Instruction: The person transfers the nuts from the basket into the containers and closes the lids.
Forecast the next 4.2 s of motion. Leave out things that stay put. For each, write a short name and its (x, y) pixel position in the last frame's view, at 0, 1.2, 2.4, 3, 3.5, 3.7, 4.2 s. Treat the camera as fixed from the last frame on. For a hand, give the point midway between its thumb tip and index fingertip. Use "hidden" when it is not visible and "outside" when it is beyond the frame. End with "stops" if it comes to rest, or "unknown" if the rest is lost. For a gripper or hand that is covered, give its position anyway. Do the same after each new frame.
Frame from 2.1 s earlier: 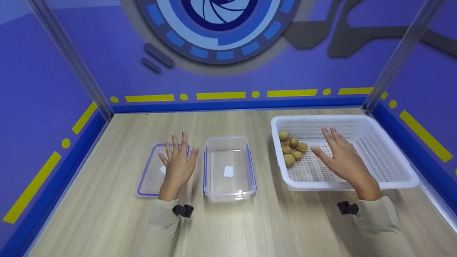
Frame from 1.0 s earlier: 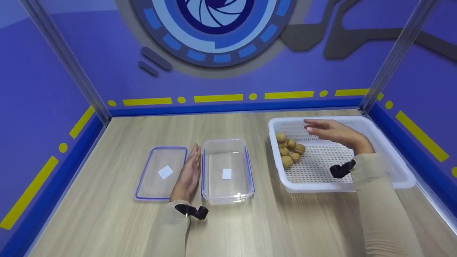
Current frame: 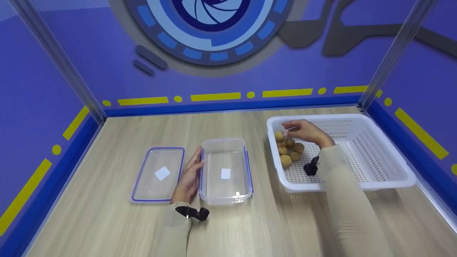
right hand: (286, 133) (281, 140) (282, 143) (284, 140) (285, 138) stops

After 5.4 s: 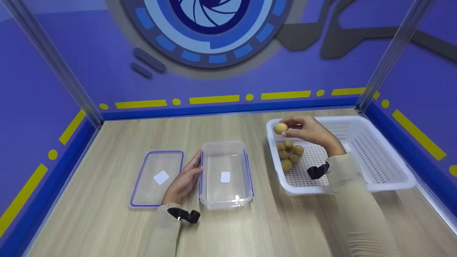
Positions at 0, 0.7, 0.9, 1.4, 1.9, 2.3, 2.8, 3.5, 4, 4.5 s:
light brown walnut: (281, 128) (263, 133) (257, 134) (241, 136) (230, 139) (223, 140) (217, 142) (213, 151) (214, 159) (213, 162)
right hand: (283, 132) (266, 136) (260, 137) (245, 140) (233, 142) (226, 143) (220, 145) (217, 154) (218, 163) (218, 165)

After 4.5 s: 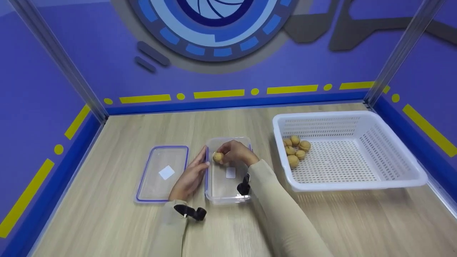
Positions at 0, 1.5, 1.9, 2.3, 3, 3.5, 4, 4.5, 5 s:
right hand: (223, 161) (228, 146) (237, 141) (254, 135) (288, 134) (293, 150) (296, 160) (294, 164) (293, 165)

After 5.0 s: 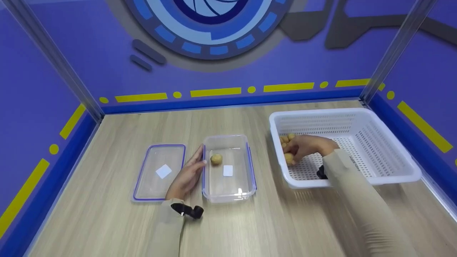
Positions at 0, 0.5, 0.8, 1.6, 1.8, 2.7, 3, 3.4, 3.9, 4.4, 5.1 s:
light brown walnut: (288, 158) (288, 159) (289, 159) (293, 152) (293, 151) (286, 135) (278, 132) (268, 131) (255, 132) (244, 135) (233, 140)
right hand: (290, 162) (290, 165) (290, 165) (296, 156) (296, 154) (287, 139) (280, 137) (270, 135) (257, 136) (246, 139) (235, 143)

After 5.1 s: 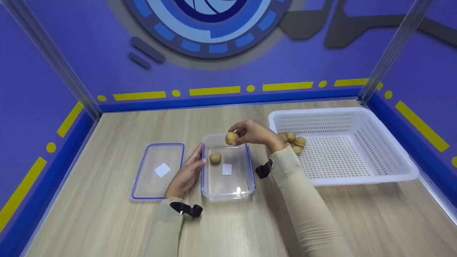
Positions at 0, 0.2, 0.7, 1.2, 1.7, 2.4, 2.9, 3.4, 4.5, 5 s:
light brown walnut: (232, 138) (229, 141) (224, 144) (224, 147) (225, 151) stops
right hand: (234, 141) (231, 144) (226, 147) (226, 150) (228, 153) (228, 156) (227, 156) (225, 155) (233, 144) (246, 137)

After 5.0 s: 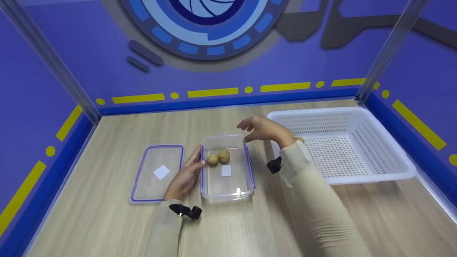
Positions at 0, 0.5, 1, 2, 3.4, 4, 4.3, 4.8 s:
right hand: (244, 138) (259, 131) (274, 130) (285, 142) (286, 155) (287, 152) (289, 150) (290, 148)

